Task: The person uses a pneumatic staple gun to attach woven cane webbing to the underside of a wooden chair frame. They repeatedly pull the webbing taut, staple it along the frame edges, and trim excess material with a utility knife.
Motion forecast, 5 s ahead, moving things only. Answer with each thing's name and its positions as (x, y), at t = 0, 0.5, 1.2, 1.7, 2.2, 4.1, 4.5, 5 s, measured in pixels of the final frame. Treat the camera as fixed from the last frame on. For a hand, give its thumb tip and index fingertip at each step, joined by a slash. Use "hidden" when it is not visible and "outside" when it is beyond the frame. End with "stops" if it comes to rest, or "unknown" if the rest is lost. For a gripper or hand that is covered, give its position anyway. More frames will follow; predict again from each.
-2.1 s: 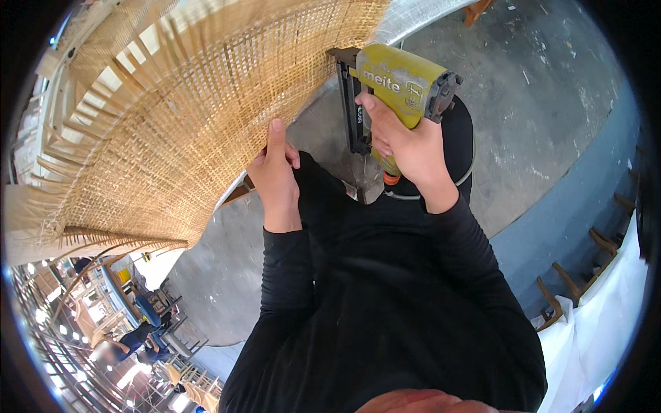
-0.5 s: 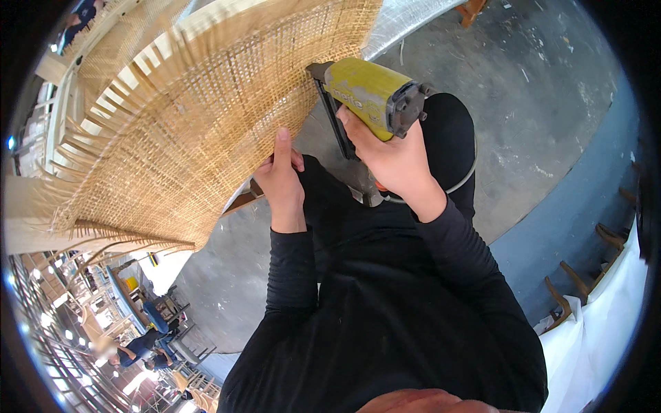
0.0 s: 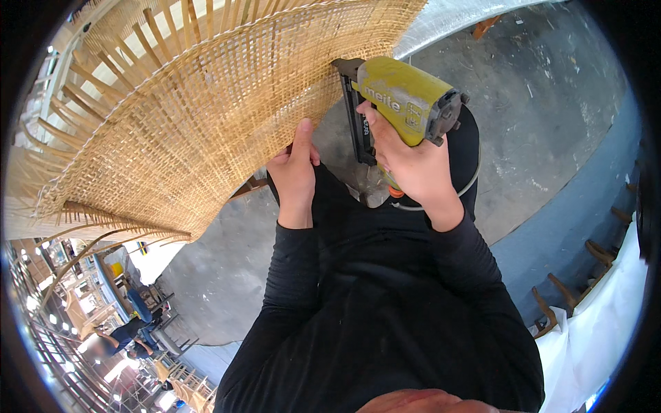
yellow pneumatic staple gun: (401, 97) (394, 98) (386, 101) (383, 106) (376, 110) (429, 110) (415, 88) (388, 81)
woven cane webbing sheet: (212, 114) (211, 109) (202, 111) (205, 116) (199, 117) (209, 80) (214, 84) (212, 87)
left hand: (304, 121)/(306, 122) (279, 137)/(295, 151) (260, 141)/(282, 157) (264, 143)/(283, 154) (247, 149)/(272, 163) (179, 237)/(154, 231) (270, 114)/(278, 117) (274, 114)/(278, 120)
right hand: (368, 118)/(367, 101) (365, 123)/(365, 104) (356, 123)/(355, 109) (354, 124)/(353, 105) (345, 137)/(346, 118) (409, 137)/(410, 118) (392, 115)/(382, 103) (366, 105)/(367, 81)

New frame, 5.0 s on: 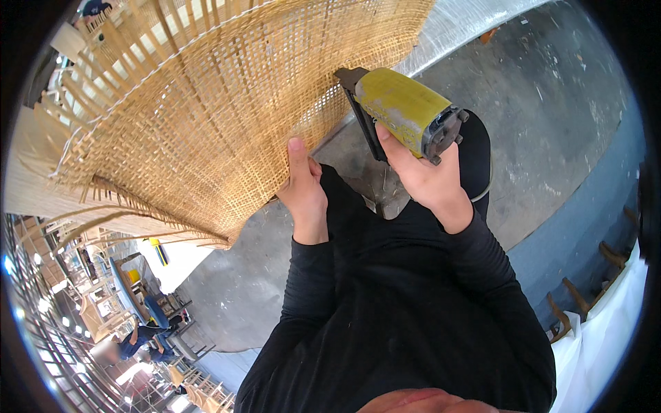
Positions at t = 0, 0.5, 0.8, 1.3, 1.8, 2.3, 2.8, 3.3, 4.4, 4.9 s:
yellow pneumatic staple gun: (401, 109) (396, 108) (396, 118) (387, 119) (397, 125) (394, 128) (375, 128) (374, 134) (367, 143) (360, 150)
woven cane webbing sheet: (232, 114) (235, 116) (233, 118) (237, 110) (237, 111) (231, 120) (242, 111) (250, 109) stops
left hand: (293, 139)/(297, 143) (295, 141)/(301, 146) (296, 141)/(303, 145) (300, 144)/(308, 147) (271, 166)/(285, 166) (284, 165)/(283, 159) (281, 165)/(283, 162) (283, 175)/(286, 173) (278, 169)/(288, 176) (268, 177)/(285, 188)
right hand: (380, 133)/(381, 110) (371, 136)/(370, 113) (369, 140)/(368, 119) (365, 150)/(362, 124) (368, 151)/(367, 126) (364, 164)/(365, 142) (350, 159)/(349, 142) (364, 162)/(359, 143) (352, 185)/(356, 152) (353, 175)/(347, 159)

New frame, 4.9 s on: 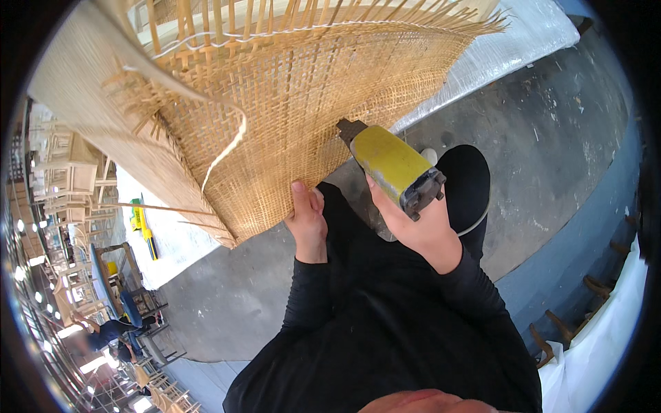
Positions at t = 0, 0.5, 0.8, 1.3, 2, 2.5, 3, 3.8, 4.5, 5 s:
yellow pneumatic staple gun: (390, 165) (422, 178) (420, 200) (429, 179) (413, 151) (444, 171) (451, 175) (406, 160) (404, 164) (395, 167)
woven cane webbing sheet: (289, 114) (281, 106) (281, 106) (279, 96) (268, 102) (279, 93) (301, 103) (296, 107) (306, 107) (309, 100)
left hand: (290, 181)/(305, 195) (300, 209)/(302, 210) (197, 233)/(177, 225) (201, 232)/(185, 215) (205, 232)/(187, 216) (237, 242)/(197, 240) (294, 186)/(308, 174) (305, 178)/(311, 176) stops
right hand: (380, 188)/(378, 171) (404, 211)/(406, 185) (430, 217)/(429, 192) (424, 202)/(429, 162) (393, 175)/(392, 155) (438, 195)/(440, 172) (432, 195)/(435, 177) (385, 193)/(394, 151) (382, 200)/(389, 154) (375, 201)/(380, 163)

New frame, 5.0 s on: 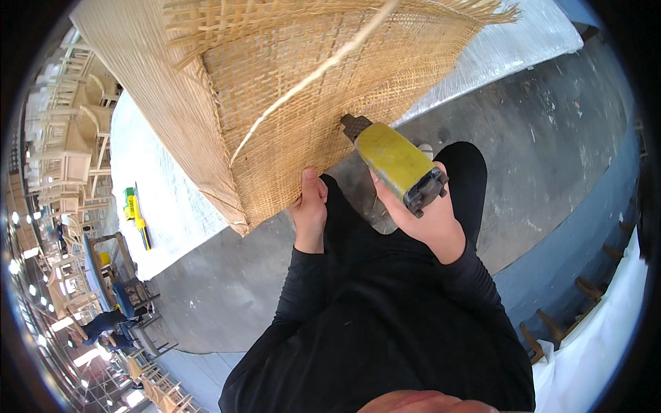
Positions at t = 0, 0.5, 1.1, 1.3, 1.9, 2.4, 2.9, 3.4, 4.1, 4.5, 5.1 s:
yellow pneumatic staple gun: (395, 162) (387, 157) (392, 170) (393, 171) (392, 166) (389, 165) (378, 164) (386, 181) (531, 89) (507, 14) (519, 34)
woven cane webbing sheet: (310, 93) (303, 87) (308, 112) (310, 113) (337, 93) (328, 94) (321, 99) (352, 103) (323, 86) (319, 58) (332, 65)
wooden chair frame: (165, 88) (165, 88) (165, 88) (165, 88) (165, 88) (165, 88) (165, 88) (165, 88) (165, 88) outside (233, 59)
left hand: (304, 167)/(312, 170) (299, 174)/(310, 177) (287, 180)/(283, 171) (290, 182)/(288, 174) (287, 184)/(294, 182) (281, 190)/(296, 188) (280, 199)/(295, 188) (300, 185)/(296, 176) (248, 230)/(204, 223) (283, 194)/(192, 178) (311, 158)/(217, 139)
right hand: (374, 195)/(380, 158) (378, 189)/(382, 165) (373, 196)/(379, 156) (377, 188)/(375, 173) (371, 191)/(372, 172) (370, 188)/(371, 171) (365, 190)/(368, 173) (374, 194)/(369, 178) (519, 103)/(526, 92) (489, 21)/(486, 6) (356, 137)/(351, 124)

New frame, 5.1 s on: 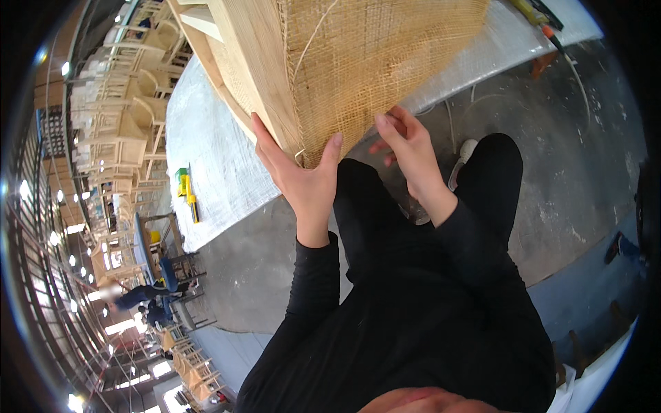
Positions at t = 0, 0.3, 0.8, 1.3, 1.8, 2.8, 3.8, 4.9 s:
yellow pneumatic staple gun: (535, 12) (535, 12) (535, 12) (535, 12) (521, 6) (453, 123) (401, 124) (417, 142)
woven cane webbing sheet: (362, 57) (364, 67) (375, 73) (387, 72) (371, 71) (380, 73) (391, 63) (384, 61)
wooden chair frame: (258, 57) (269, 67) (270, 85) (276, 84) (268, 75) stops
left hand: (336, 138)/(252, 119) (338, 134)/(255, 119) (365, 163)/(366, 154) (351, 136)/(358, 129) (350, 142)/(355, 135) (351, 142)/(356, 136) (356, 142)/(361, 135) (349, 135)/(359, 131)
right hand: (377, 120)/(379, 110) (368, 114)/(375, 117) (369, 115)/(375, 119) (375, 120)/(379, 124) (529, 8)/(532, 6) (435, 156)/(444, 131) (410, 162)/(412, 134) (414, 177)/(420, 144)

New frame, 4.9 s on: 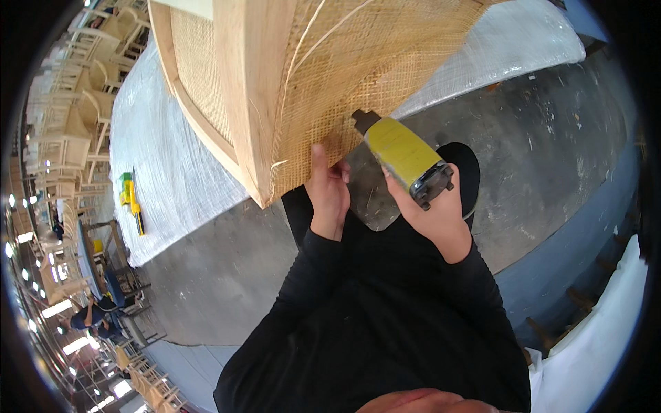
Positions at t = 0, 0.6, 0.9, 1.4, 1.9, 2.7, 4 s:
yellow pneumatic staple gun: (403, 157) (370, 156) (371, 156) (366, 164) (370, 169) (361, 166) (367, 174)
woven cane webbing sheet: (351, 67) (365, 71) (363, 72) (358, 74) (350, 74) (346, 75) (343, 86)
left hand: (314, 143)/(322, 139) (326, 145)/(333, 150) (328, 145)/(333, 149) (325, 146)/(331, 150) (295, 162)/(307, 154) (298, 163)/(313, 165) (303, 163)/(301, 152)
right hand: (387, 190)/(395, 157) (374, 181)/(376, 160) (375, 182)/(374, 159) (371, 186)/(372, 160) (367, 190)/(371, 163) (363, 192)/(365, 159) (377, 208)/(372, 172)

